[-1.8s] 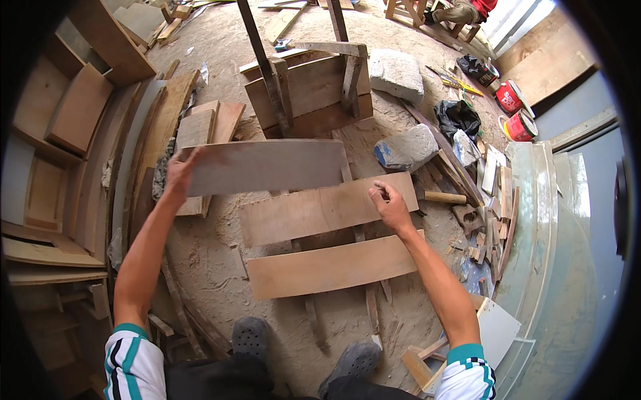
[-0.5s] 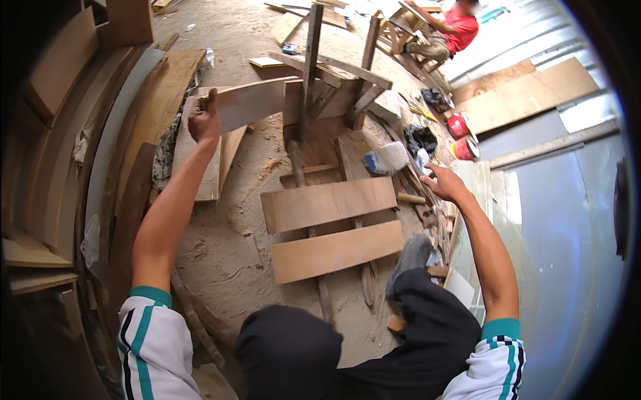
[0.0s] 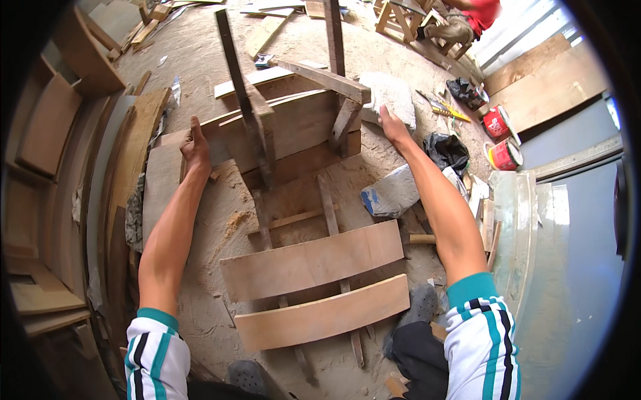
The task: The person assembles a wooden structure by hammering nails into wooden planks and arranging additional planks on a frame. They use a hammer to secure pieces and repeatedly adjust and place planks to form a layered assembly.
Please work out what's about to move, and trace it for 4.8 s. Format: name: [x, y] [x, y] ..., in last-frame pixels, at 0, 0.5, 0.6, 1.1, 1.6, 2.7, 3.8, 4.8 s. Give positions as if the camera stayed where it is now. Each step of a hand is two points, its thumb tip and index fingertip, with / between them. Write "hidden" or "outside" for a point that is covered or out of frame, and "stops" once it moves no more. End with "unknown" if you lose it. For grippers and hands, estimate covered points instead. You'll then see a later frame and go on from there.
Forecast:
short grey plank: [280, 104] [281, 101] [277, 103] hidden hidden hidden [217, 132] [243, 237]
left hand: [194, 117]/[204, 136] [208, 118]/[227, 126] [200, 125]/[219, 128] [217, 155]/[217, 145] [229, 150]/[224, 137] [237, 146]/[230, 135] [184, 130]/[190, 138] [111, 185]/[130, 174]
right hand: [380, 105]/[379, 114] [363, 82]/[348, 90] [361, 83]/[343, 91] [361, 87]/[348, 94] [362, 86]/[350, 97] [361, 107]/[356, 105] [367, 105]/[363, 113] [399, 316]/[422, 274]

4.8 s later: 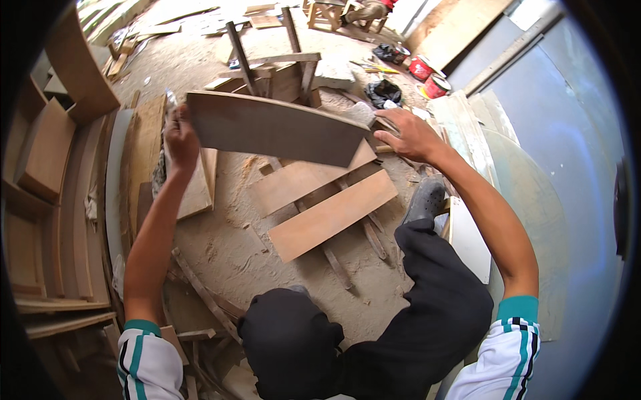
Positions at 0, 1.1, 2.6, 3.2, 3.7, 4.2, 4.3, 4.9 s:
short grey plank: [273, 128] [397, 170] [361, 253] [353, 253] stops
left hand: [183, 108]/[191, 107] [307, 172]/[292, 171] [305, 263]/[301, 268] [304, 264]/[298, 271] [304, 263]/[297, 269] [306, 261]/[294, 264] stops
right hand: [377, 135]/[378, 114] [402, 156]/[396, 160] [379, 222]/[389, 230] [376, 226]/[385, 225] [376, 224]/[381, 222] stops

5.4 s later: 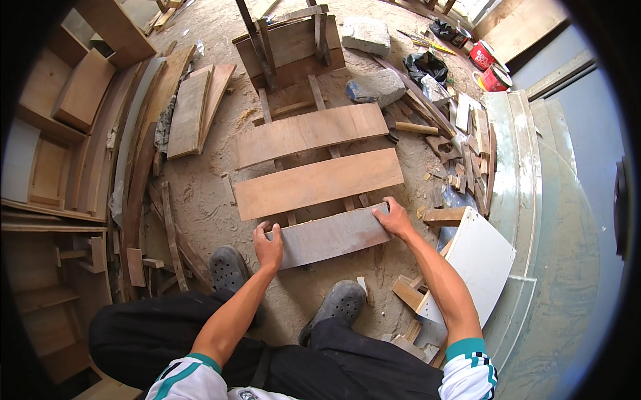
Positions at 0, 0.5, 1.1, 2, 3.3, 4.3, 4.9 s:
long dark brown plank: [137, 188] [137, 188] [137, 188] [137, 188] [137, 188] [133, 201] [134, 155]
left hand: [277, 226]/[267, 223] [307, 227]/[293, 207] unknown
right hand: [374, 210]/[386, 198] [379, 198]/[380, 197] [367, 209]/[371, 207] [346, 202]/[348, 197] [236, 209]/[233, 204] [260, 194]/[256, 191] [308, 145]/[309, 145]

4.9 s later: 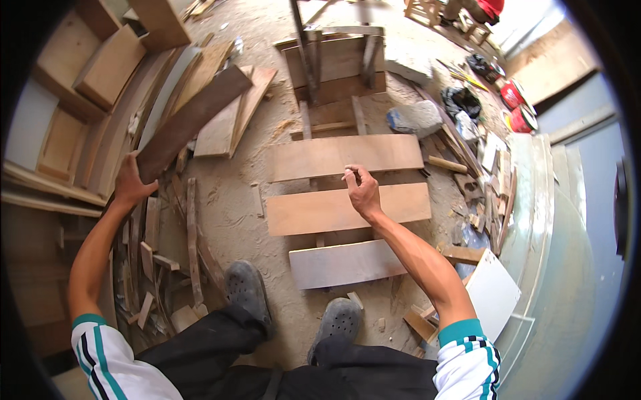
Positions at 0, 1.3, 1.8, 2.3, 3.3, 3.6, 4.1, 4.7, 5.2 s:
long dark brown plank: [160, 148] [343, 259] [356, 283] [337, 290] [325, 292] [327, 303] [319, 310] [325, 308] [312, 305]
left hand: [152, 180]/[136, 152] [307, 271]/[315, 232] [308, 285]/[319, 247] [299, 297]/[310, 262] [295, 302]/[304, 270] [300, 314]/[309, 281] [297, 323]/[304, 293] [302, 297]/[283, 280] [317, 274]/[304, 243]
right hand: [348, 170]/[348, 169] [418, 242]/[423, 249] [394, 270]/[423, 235] [383, 299]/[377, 265] [390, 289]/[383, 262] [387, 304]/[407, 279] [402, 279]/[415, 276] [412, 275]/[416, 269] [416, 273]/[419, 273]

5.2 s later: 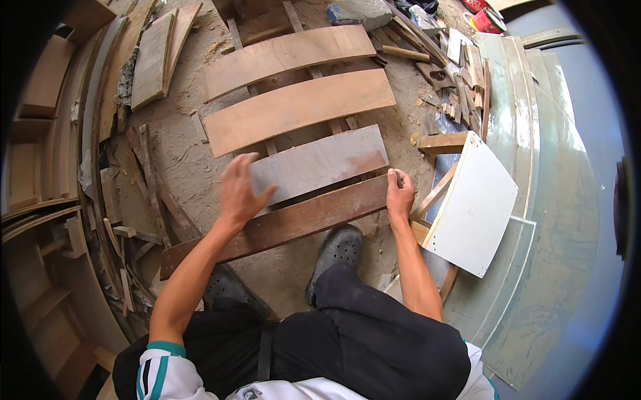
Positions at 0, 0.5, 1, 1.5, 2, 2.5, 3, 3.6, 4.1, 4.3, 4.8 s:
short grey plank: [316, 165] [322, 159] [331, 135] [331, 128] [335, 129] [330, 127] [329, 125] [314, 144] [317, 156] stops
long dark brown plank: [279, 226] [291, 220] [295, 210] [278, 194] [273, 166] [285, 152] [281, 146] [265, 191] [254, 200] [257, 201] [257, 207]
left hand: [276, 188]/[253, 156] [296, 191]/[302, 145] [284, 155]/[302, 136] [290, 151]/[300, 137] [295, 161]/[300, 142] [284, 159]/[298, 144] [286, 160]/[299, 142] [293, 165]/[302, 143] [292, 182]/[313, 151] [290, 188]/[309, 150] [300, 192]/[307, 146]
right hand: [391, 170]/[395, 171] [391, 174]/[397, 170] [396, 150]/[389, 158] [388, 124]/[379, 132] [389, 123]/[381, 126] [389, 115]/[384, 112] [389, 113]/[384, 107] [380, 145]/[382, 156] [372, 165]/[381, 168] [374, 170]/[384, 169] [373, 177]/[379, 186]

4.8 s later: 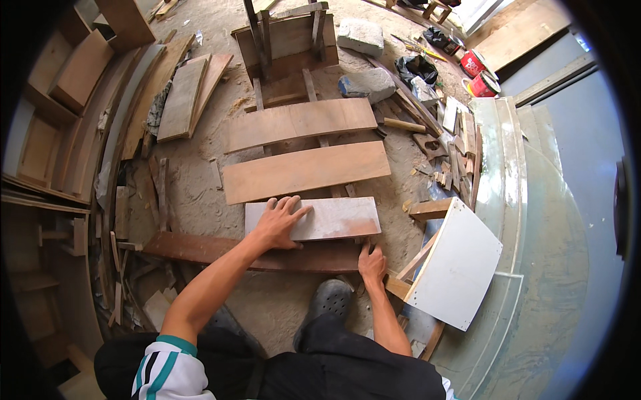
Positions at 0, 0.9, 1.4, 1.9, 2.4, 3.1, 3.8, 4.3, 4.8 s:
short grey plank: [314, 219] [313, 215] [313, 215] [311, 215] [312, 212] [299, 196] [280, 215] [285, 224] [298, 210]
long dark brown plank: [258, 255] [249, 261] [242, 261] [141, 250] [161, 246] [166, 236] stops
left hand: [299, 247]/[310, 207] [261, 238]/[246, 219] [252, 256]/[232, 255] [157, 240]/[138, 241] [155, 238]/[145, 246] [158, 226]/[151, 223] [257, 259]/[237, 190] [258, 259]/[258, 204] [259, 229]/[253, 180]
right hand: [366, 240]/[372, 249] [346, 247]/[360, 252] [333, 226]/[350, 222] [295, 196]/[308, 188] [305, 242]/[296, 193] [306, 223]/[274, 177] [280, 242]/[250, 213] [288, 254]/[264, 221] [306, 224]/[274, 202]

